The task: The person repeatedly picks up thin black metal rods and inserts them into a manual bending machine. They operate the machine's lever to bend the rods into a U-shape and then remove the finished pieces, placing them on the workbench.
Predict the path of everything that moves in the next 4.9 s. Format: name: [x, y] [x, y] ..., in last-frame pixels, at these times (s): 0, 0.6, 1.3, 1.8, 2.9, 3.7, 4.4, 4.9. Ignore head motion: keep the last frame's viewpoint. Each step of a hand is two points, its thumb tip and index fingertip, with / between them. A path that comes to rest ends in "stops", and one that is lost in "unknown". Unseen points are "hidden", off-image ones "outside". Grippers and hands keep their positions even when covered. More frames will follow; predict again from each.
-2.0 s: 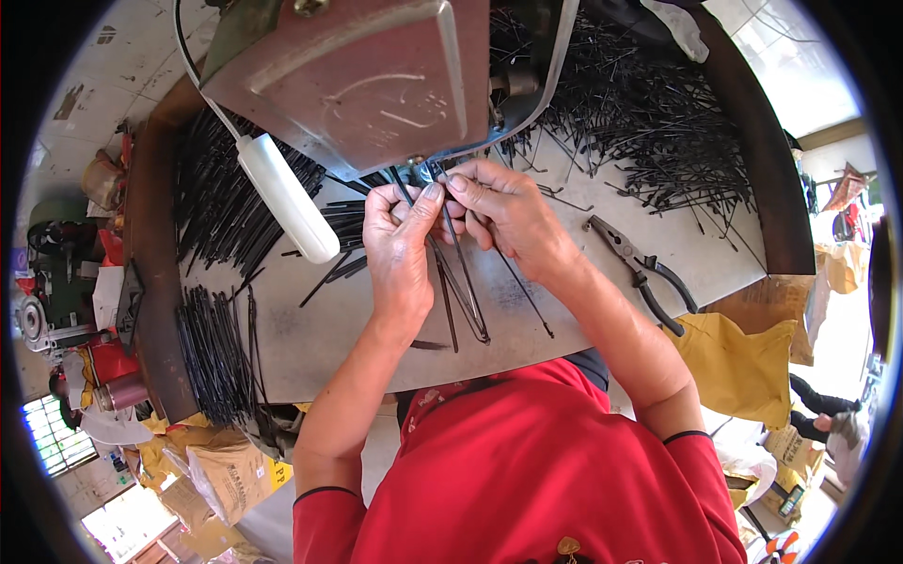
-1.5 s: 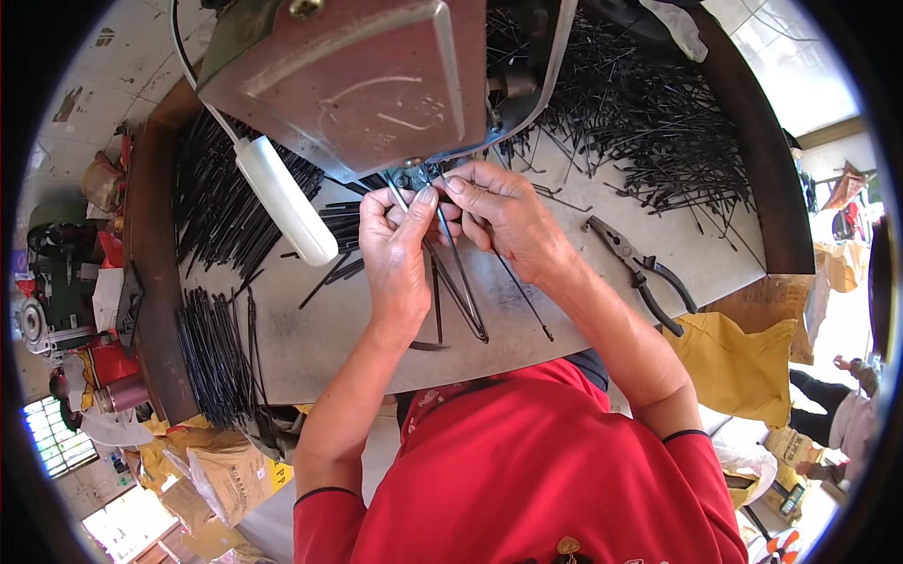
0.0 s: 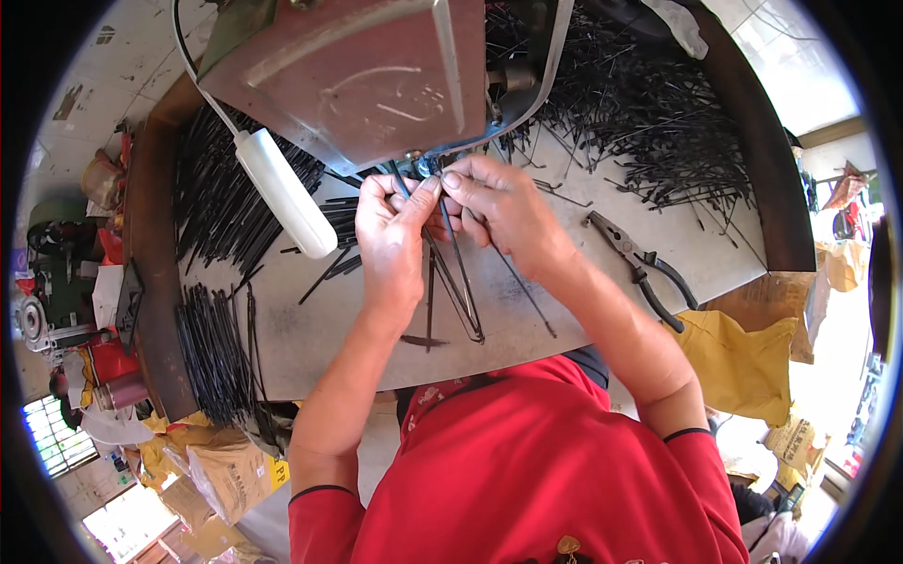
hinged black umbrella rib assembly: [454, 264] [442, 279] [329, 319] [262, 343] stops
thin hooked wire: hidden hidden [523, 173] [557, 228] [443, 177] stops
short black metal rod: [322, 278] [322, 278] [322, 278] [308, 270] [419, 175] stops
left hand: [433, 179]/[413, 187] [426, 185]/[403, 193] [290, 293]/[283, 279] [304, 283]/[301, 275] [411, 188]/[412, 165] stops
right hand: [452, 179]/[444, 195] [449, 182]/[440, 197] [553, 198]/[560, 197] [563, 234]/[538, 220] [463, 199]/[459, 181] [471, 202]/[462, 178] [469, 207]/[456, 177] [470, 199]/[464, 179]

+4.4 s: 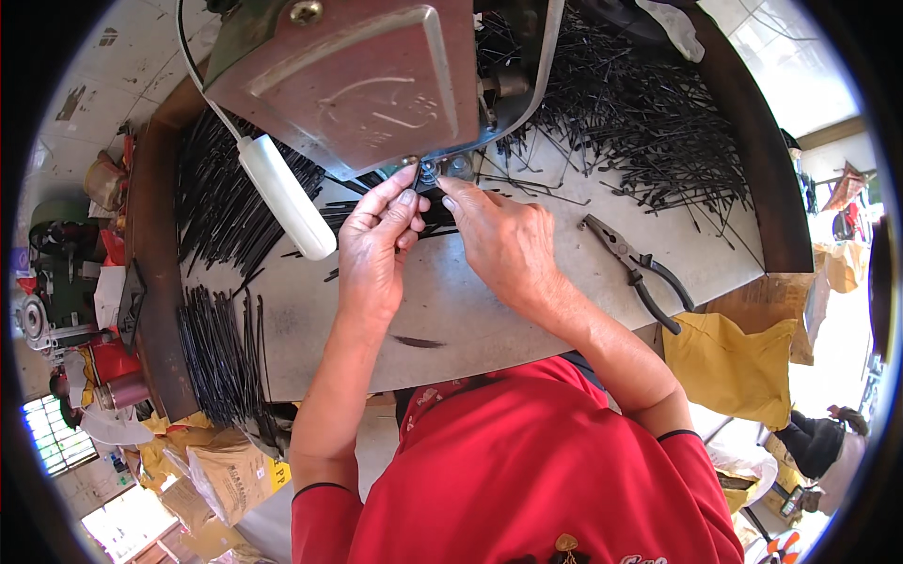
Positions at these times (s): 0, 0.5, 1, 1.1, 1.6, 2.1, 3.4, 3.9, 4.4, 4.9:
black-handled pliers: [632, 259] [632, 259] [632, 259] [632, 259] [632, 259] [629, 249] [491, 281] [509, 286] [553, 284] [669, 264]
thin hooked wire: [439, 182] [438, 181] [437, 181] [438, 178] [474, 270] stops
short black metal rod: [415, 180] [414, 185] [410, 182] [412, 180] [452, 210] [476, 226] [438, 231] [463, 244] [459, 243] [408, 221]
left hand: [410, 196]/[411, 171] [408, 194]/[414, 170] [405, 188]/[409, 170] [405, 190]/[409, 173] [393, 217]/[396, 205] [411, 229]/[415, 215] [427, 233]/[422, 223] [430, 246]/[425, 238] [432, 247]/[425, 240] [389, 231]/[395, 220]
right hand: [466, 211]/[452, 182] [466, 203]/[461, 184] [458, 198]/[451, 180] [456, 200]/[450, 183] [544, 263]/[560, 219] [636, 278]/[653, 271] [518, 320]/[508, 319] [533, 341]/[527, 306] [590, 322]/[582, 269] [662, 287]/[678, 245]

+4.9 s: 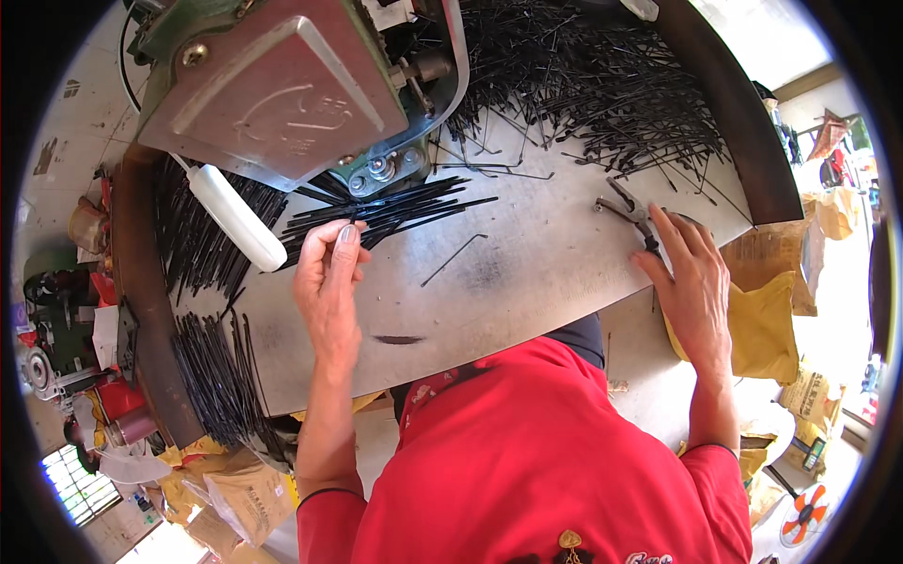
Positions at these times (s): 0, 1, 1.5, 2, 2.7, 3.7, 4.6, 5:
small silver nippers: hidden [441, 232] [452, 231] [467, 202] hidden hidden hidden hidden
thin hooked wire: [453, 258] [453, 258] [453, 258] [453, 258] [429, 277] [395, 178] stops
short black metal rod: [353, 220] [414, 214] [425, 210] [401, 215] [356, 198] [369, 174] stops
left hand: [351, 233]/[357, 222] [408, 224]/[419, 206] [420, 223]/[429, 205] [393, 233]/[401, 216] [354, 216]/[352, 194] [363, 186]/[365, 168] [370, 189]/[368, 168] [370, 188]/[370, 168]
right hand: [642, 253]/[653, 207] [464, 255]/[478, 247] [461, 257]/[478, 252] [477, 225]/[488, 221] [473, 266]/[468, 256] [412, 197]/[409, 180] [414, 200]/[411, 182] [411, 202]/[411, 188]

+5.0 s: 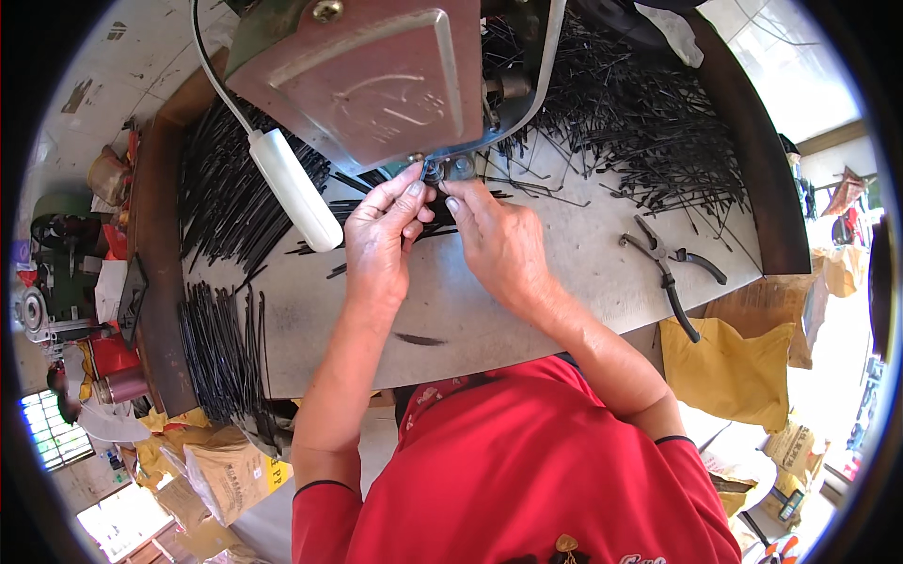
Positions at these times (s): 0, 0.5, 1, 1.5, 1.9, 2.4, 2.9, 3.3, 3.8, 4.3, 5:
thin hooked wire: [443, 186] [439, 191] [445, 187] [442, 190] [440, 188] [445, 188] [445, 189] [443, 189] [439, 199] [517, 224] [482, 231]
short black metal rod: [423, 175] [422, 176] [423, 176] [422, 176] [420, 175] [422, 177] [420, 175] [415, 176] [422, 180] [456, 288] [450, 297]
left hand: [418, 188]/[419, 169] [413, 185]/[416, 170] [417, 187]/[417, 170] [419, 187]/[419, 169] [417, 187]/[419, 169] [420, 188]/[419, 170] [414, 184]/[416, 172] [410, 185]/[412, 175] [416, 189]/[417, 180] [436, 276]/[437, 267] [458, 257]/[451, 244]
right hand: [456, 208]/[457, 195] [448, 213]/[449, 207] [453, 204]/[453, 199] [452, 204]/[449, 197] [450, 202]/[447, 201] [454, 201]/[447, 199] [450, 197]/[429, 207] [453, 198]/[434, 204] [457, 211]/[439, 220] [530, 242]/[516, 241] [503, 246]/[496, 233]

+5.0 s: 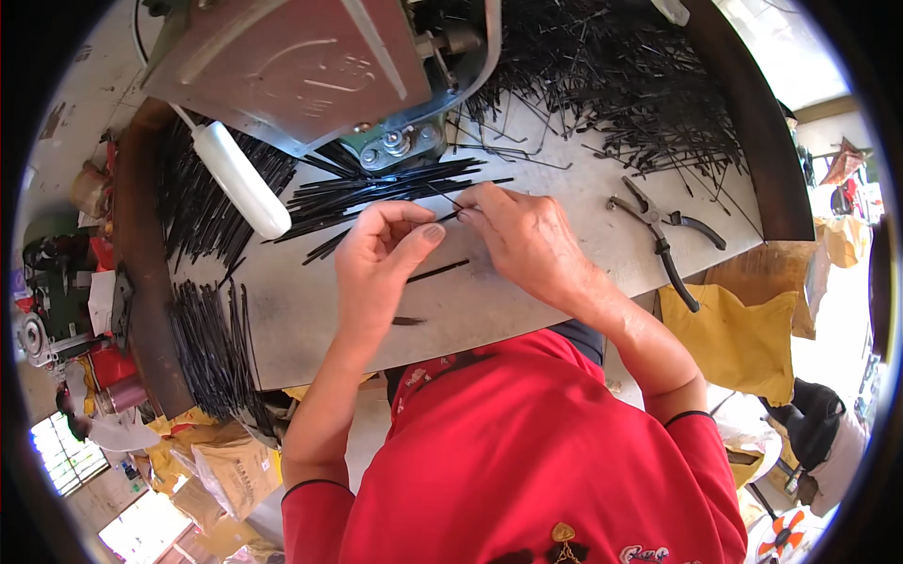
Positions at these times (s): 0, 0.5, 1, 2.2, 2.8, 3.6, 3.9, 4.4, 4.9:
thin hooked wire: [451, 202] [420, 157] [412, 154] stops
short black metal rod: [440, 220] [372, 149] [384, 147] [390, 146] stops
left hand: [431, 231]/[424, 218] [366, 153]/[368, 145] [381, 160]/[383, 143] [388, 160]/[388, 144] stops
right hand: [479, 216]/[471, 203] [437, 171]/[435, 155] [431, 171]/[425, 151] [442, 177]/[427, 150] [440, 185]/[426, 151] [431, 175]/[428, 157] [429, 182]/[427, 165] [441, 183]/[428, 155] [437, 181]/[428, 158]

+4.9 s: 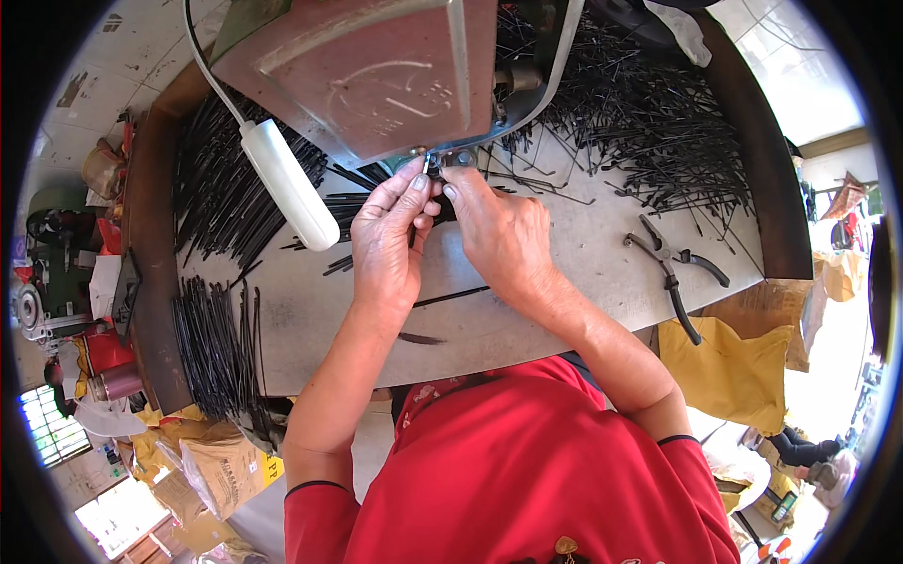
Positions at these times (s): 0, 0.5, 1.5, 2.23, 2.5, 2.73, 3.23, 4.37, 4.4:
thin hooked wire: [443, 180] [444, 181] [459, 229] [524, 281] [566, 248] [570, 247] [509, 247] [545, 206] [535, 211]
short black metal rod: [426, 168] [428, 171] [441, 250] [464, 277] [517, 259] [551, 271] [539, 259] [555, 262] [553, 263]
left hand: [422, 183]/[420, 163] [423, 185]/[420, 164] [445, 237]/[441, 226] [462, 288]/[464, 266] [291, 333]/[267, 308] [239, 365]/[214, 354] [241, 310]/[232, 289] [287, 194]/[284, 181] [298, 190]/[291, 176]
right hand: [467, 205]/[461, 183] [464, 200]/[465, 190] [478, 234]/[470, 221] [511, 291]/[501, 264] [549, 255]/[539, 240] [564, 255]/[555, 214] [532, 255]/[527, 243] [540, 238]/[537, 222] [536, 231]/[529, 219]

